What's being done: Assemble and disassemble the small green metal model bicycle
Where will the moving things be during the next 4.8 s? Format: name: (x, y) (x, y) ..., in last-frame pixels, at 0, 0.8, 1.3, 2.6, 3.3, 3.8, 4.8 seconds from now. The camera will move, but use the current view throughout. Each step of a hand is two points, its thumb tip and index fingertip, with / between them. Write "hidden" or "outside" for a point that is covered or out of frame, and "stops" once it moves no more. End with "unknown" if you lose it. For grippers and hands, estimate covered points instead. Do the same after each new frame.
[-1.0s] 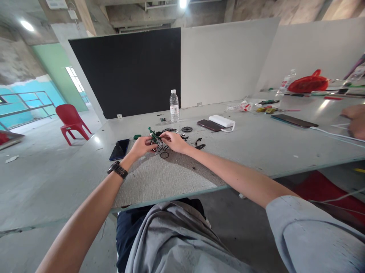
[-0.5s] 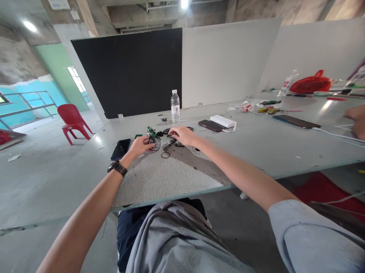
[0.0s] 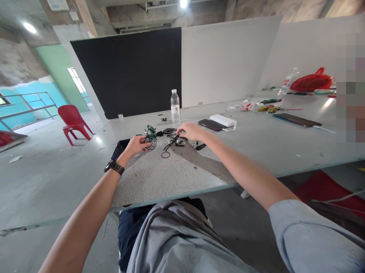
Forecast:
green model bicycle: (151, 136) (150, 135) (150, 135) (164, 135) (162, 134) (162, 135) (160, 136)
left hand: (153, 144)/(150, 144) (150, 143)/(148, 135) (148, 142)/(147, 135) (158, 147)/(160, 136) (153, 142)/(154, 134) (153, 144)/(153, 136) (150, 143)/(151, 140)
right hand: (180, 136)/(177, 137) (180, 138)/(178, 139) (179, 139)/(178, 139) (169, 130)/(170, 119) (169, 129)/(173, 123) (168, 131)/(170, 125) (165, 137)/(170, 134)

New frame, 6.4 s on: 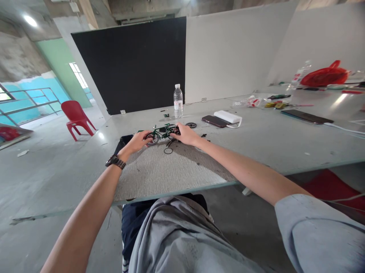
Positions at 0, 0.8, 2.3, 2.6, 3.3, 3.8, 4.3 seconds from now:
green model bicycle: (163, 133) (162, 133) (159, 124) (156, 132) stops
left hand: (154, 138)/(155, 136) (152, 135)/(153, 133) (148, 128)/(149, 126) (147, 135)/(148, 134) stops
right hand: (169, 135)/(174, 131) (168, 135)/(171, 127) (166, 123)/(166, 117) (163, 131)/(164, 125) (166, 130)/(166, 125) (183, 130)/(181, 129) (186, 136)/(186, 134)

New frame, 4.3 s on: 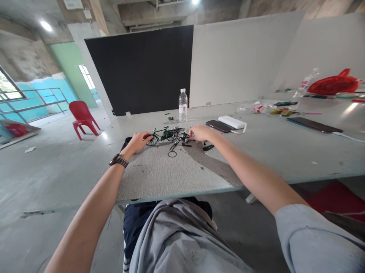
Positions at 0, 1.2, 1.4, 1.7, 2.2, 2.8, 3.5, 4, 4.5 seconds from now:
small silver metal part: hidden hidden hidden hidden hidden (186, 132) (184, 122) (170, 130) (158, 122)
left hand: (153, 136)/(154, 137) (154, 137)/(154, 137) (155, 138)/(153, 140) (154, 138)/(151, 142) (153, 138)/(150, 142) (152, 136)/(150, 138) (148, 126)/(147, 125) (166, 136)/(168, 133) (156, 128)/(158, 125)
right hand: (189, 139)/(189, 137) (185, 138)/(184, 139) (192, 131)/(190, 132) (202, 126)/(200, 126) (198, 133)/(194, 131) (187, 131)/(187, 136) (184, 126)/(182, 121) (169, 136)/(168, 124) (161, 155)/(157, 151)

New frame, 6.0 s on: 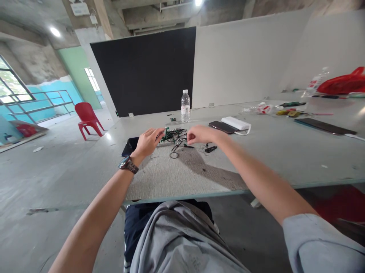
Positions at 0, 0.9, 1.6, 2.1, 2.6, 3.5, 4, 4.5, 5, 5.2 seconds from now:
small silver metal part: (165, 130) (168, 133) (170, 137) stops
small black bicycle part: hidden (193, 137) (173, 136) (172, 137) stops
left hand: (164, 134)/(164, 131) (167, 138)/(168, 134) (169, 140)/(173, 140) (173, 142)/(174, 138) (173, 143)/(174, 137) (171, 140)/(173, 140) stops
right hand: (188, 145)/(190, 145) (195, 139)/(195, 140) (175, 139)/(175, 139) (175, 138)/(174, 137) (175, 135)/(175, 135) (173, 133)/(171, 133) (173, 135)/(170, 135) (175, 136)/(171, 136) (175, 138)/(171, 140) (175, 138)/(172, 140)

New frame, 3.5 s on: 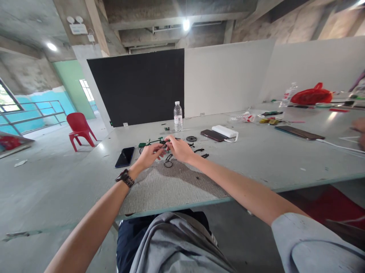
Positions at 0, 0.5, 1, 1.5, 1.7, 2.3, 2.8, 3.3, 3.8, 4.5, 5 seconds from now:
small black bicycle part: (167, 146) (167, 147) (167, 147) (167, 148) (166, 148) (167, 148) (167, 149) (165, 148) (165, 148) (174, 141) (179, 146)
right hand: (167, 143)/(165, 142) (167, 144)/(164, 144) (168, 145)/(164, 145) (168, 147)/(165, 149) (169, 147)/(166, 149) (167, 144)/(167, 147) (166, 145)/(169, 148) (166, 145)/(167, 147) (164, 145)/(166, 149) (174, 140)/(174, 143) (181, 147)/(178, 148)

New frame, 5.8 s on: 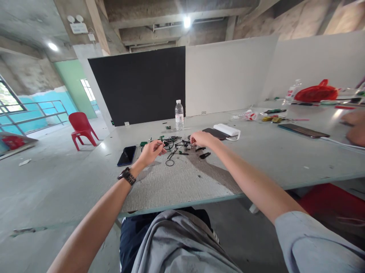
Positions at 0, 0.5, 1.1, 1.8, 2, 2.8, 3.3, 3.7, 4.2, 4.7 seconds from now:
small silver metal part: (163, 143) (163, 143) (163, 144) (164, 145) (164, 145) (161, 139) (162, 142) (161, 139) (157, 137) (157, 137)
small black bicycle part: hidden hidden hidden (179, 144) (179, 142) (163, 139) (164, 142) (164, 141) (163, 158) (184, 146)
left hand: (165, 145)/(164, 147) (165, 145)/(165, 147) (165, 145)/(166, 148) (165, 146)/(166, 149) (165, 146)/(166, 149) (164, 142)/(162, 142) (166, 145)/(164, 144) (163, 141)/(161, 141) (161, 138)/(158, 139) (160, 139)/(158, 139)
right hand: (196, 145)/(192, 145) (183, 139)/(179, 138) (179, 142)/(175, 142) (179, 144)/(179, 147) (180, 142)/(177, 142) (167, 139)/(164, 140) (164, 144)/(164, 145) (166, 144)/(164, 143) (164, 161)/(161, 162) (184, 149)/(185, 150)

